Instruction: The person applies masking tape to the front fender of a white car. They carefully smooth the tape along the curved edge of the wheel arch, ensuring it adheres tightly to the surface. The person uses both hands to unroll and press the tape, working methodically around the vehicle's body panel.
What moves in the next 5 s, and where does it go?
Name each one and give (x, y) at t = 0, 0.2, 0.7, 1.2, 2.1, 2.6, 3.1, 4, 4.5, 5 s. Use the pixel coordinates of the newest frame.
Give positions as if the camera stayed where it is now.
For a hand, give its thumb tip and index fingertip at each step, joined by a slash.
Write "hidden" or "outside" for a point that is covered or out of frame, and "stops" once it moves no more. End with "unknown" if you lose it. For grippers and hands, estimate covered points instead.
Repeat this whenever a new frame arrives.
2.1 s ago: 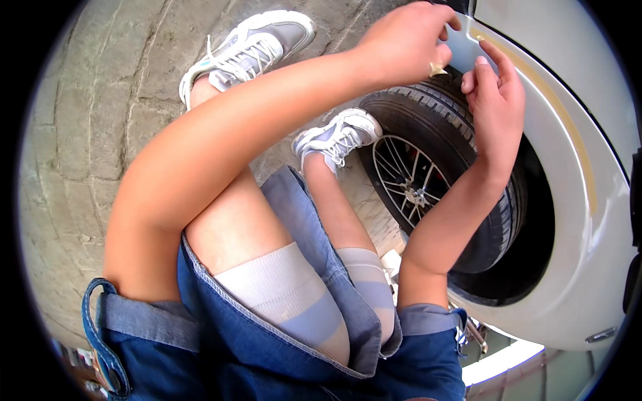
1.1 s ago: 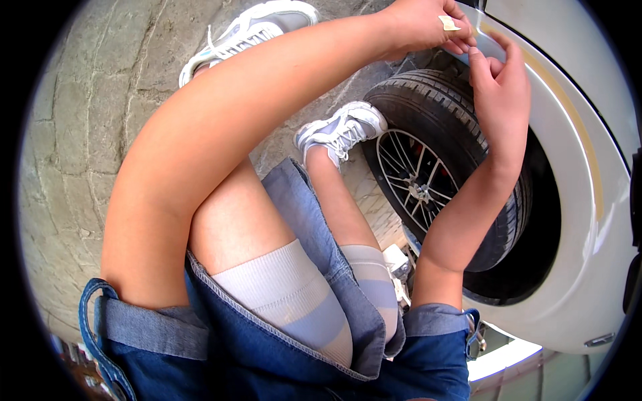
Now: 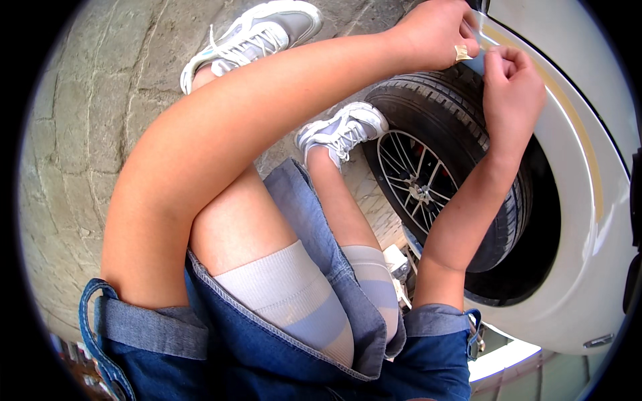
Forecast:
left hand: (473, 42)/(466, 32) (460, 48)/(463, 29) (490, 97)/(488, 68) (473, 91)/(473, 50) (465, 87)/(468, 47) (466, 85)/(470, 46) (464, 83)/(478, 38) (459, 86)/(479, 35) (468, 87)/(475, 35) (454, 75)/(476, 38)
right hand: (493, 53)/(495, 58) (510, 54)/(499, 54) (508, 41)/(490, 35) (507, 44)/(493, 40) (505, 45)/(493, 42) (504, 45)/(493, 44) (505, 46)/(493, 44) (504, 49)/(488, 42) (431, 188)/(424, 170) (333, 193)/(330, 184)

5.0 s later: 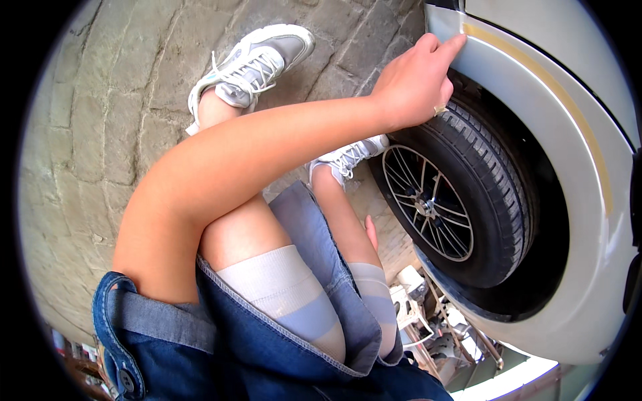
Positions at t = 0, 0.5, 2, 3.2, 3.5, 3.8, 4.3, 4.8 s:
left hand: (442, 80)/(458, 39) (462, 86)/(463, 40) (455, 83)/(491, 45) (545, 109)/(583, 155) (494, 62)/(543, 88) (505, 85)/(551, 105) (569, 164)/(596, 193) (504, 106)/(577, 121)
right hand: (340, 211)/(338, 202) (331, 194)/(328, 186) (324, 125)/(317, 119) (344, 215)/(329, 205) (345, 217)/(330, 208) (347, 215)/(332, 206) (347, 208)/(330, 198) (360, 241)/(342, 224)

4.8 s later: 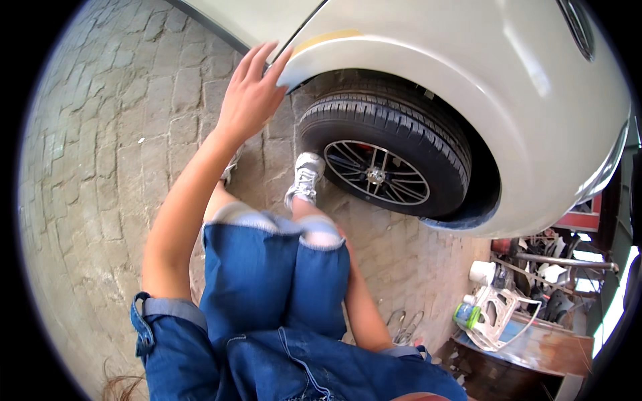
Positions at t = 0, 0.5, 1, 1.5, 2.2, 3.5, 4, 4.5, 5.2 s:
roll of yellow masking tape: hidden (285, 347) (282, 342) (282, 343) (298, 336) (338, 289) (345, 308) (348, 316) (341, 316)
left hand: (272, 88)/(283, 54) (273, 341)/(276, 330) (281, 338)/(292, 324) (283, 354)/(288, 346) (300, 361)/(302, 354) (355, 305)/(347, 303) (354, 328)/(354, 325) (355, 337)/(361, 322) (348, 339)/(359, 323)
right hand: (327, 222)/(312, 220) (344, 280)/(347, 261) (374, 289)/(378, 268) (376, 294)/(376, 282) (376, 309)/(379, 295) (316, 353)/(338, 342) (374, 310)/(386, 295) (376, 306)/(376, 303) (372, 305)/(373, 302)

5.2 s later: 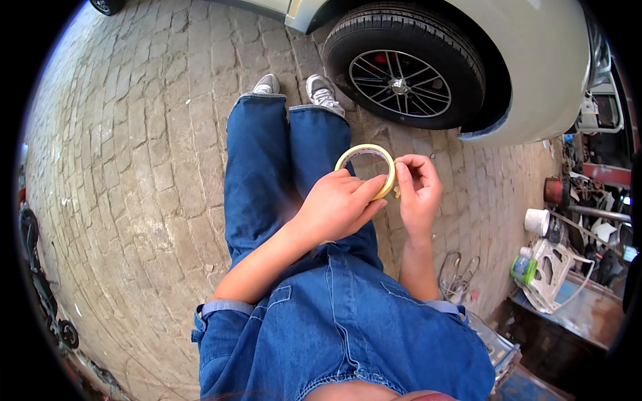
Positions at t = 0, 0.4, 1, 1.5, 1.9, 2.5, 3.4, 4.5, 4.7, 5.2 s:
roll of yellow masking tape: (365, 172) (363, 159) (417, 71) (358, 45) (349, 40) (352, 46) (350, 54) (326, 49) stops
left hand: (377, 206)/(385, 180) (376, 189)/(379, 168) (433, 81)/(427, 83) (361, 44)/(374, 49) (356, 39)/(367, 48) (356, 42)/(368, 46) (357, 47)/(364, 50) (336, 41)/(343, 42) stops
right hand: (397, 164)/(399, 162) (402, 152)/(405, 154) (476, 62)/(479, 64) outside (366, 6)/outside (334, 25)/outside (322, 39)/(304, 19) outside outside (271, 14)/(274, 18)

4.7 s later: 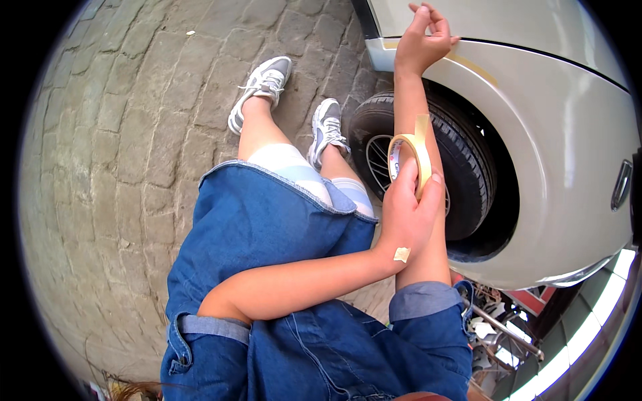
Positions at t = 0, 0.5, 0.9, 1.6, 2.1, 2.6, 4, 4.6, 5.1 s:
roll of yellow masking tape: (409, 164) (412, 166) (414, 170) (413, 172) (411, 173) (411, 174) (412, 175) (417, 166) (458, 171)
left hand: (433, 175)/(433, 176) (438, 179)/(438, 178) (440, 184)/(437, 181) (439, 189)/(436, 184) (438, 194)/(435, 188) (438, 197)/(436, 191) (438, 196)/(437, 190) (442, 190)/(441, 181) (474, 207)/(477, 198)
right hand: (420, 8)/(418, 7) (376, 28)/(371, 33) (362, 64)/(365, 39) (348, 68)/(360, 41) unknown

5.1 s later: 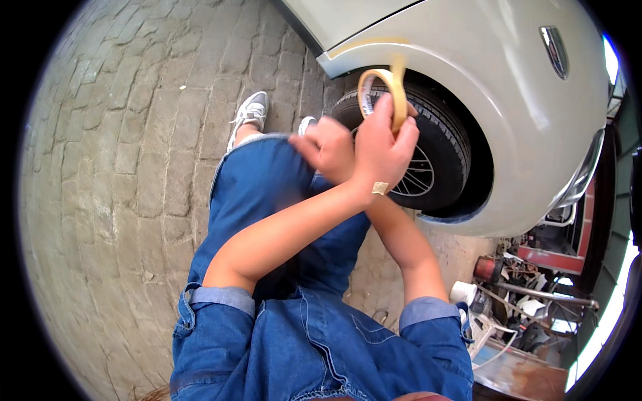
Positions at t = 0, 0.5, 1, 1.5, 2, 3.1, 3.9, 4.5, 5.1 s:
roll of yellow masking tape: (382, 100) (381, 87) (392, 101) (405, 104) (405, 81) (401, 89) (402, 85) (396, 90) (404, 109)
left hand: (410, 121)/(409, 114) (400, 100)/(393, 97) (406, 100)/(396, 103) (418, 111)/(414, 108) (427, 96)/(419, 97) (425, 99)/(416, 100) (427, 94)/(417, 95) (418, 96)/(410, 94) (419, 118)/(413, 115)
right hand: (294, 141)/(315, 145) (330, 181)/(342, 171) (390, 165)/(397, 167) (446, 110)/(444, 107) (277, 140)/(263, 136) (315, 72)/(314, 56) (317, 99)/(314, 90) (360, 150)/(363, 142) (421, 155)/(436, 141)

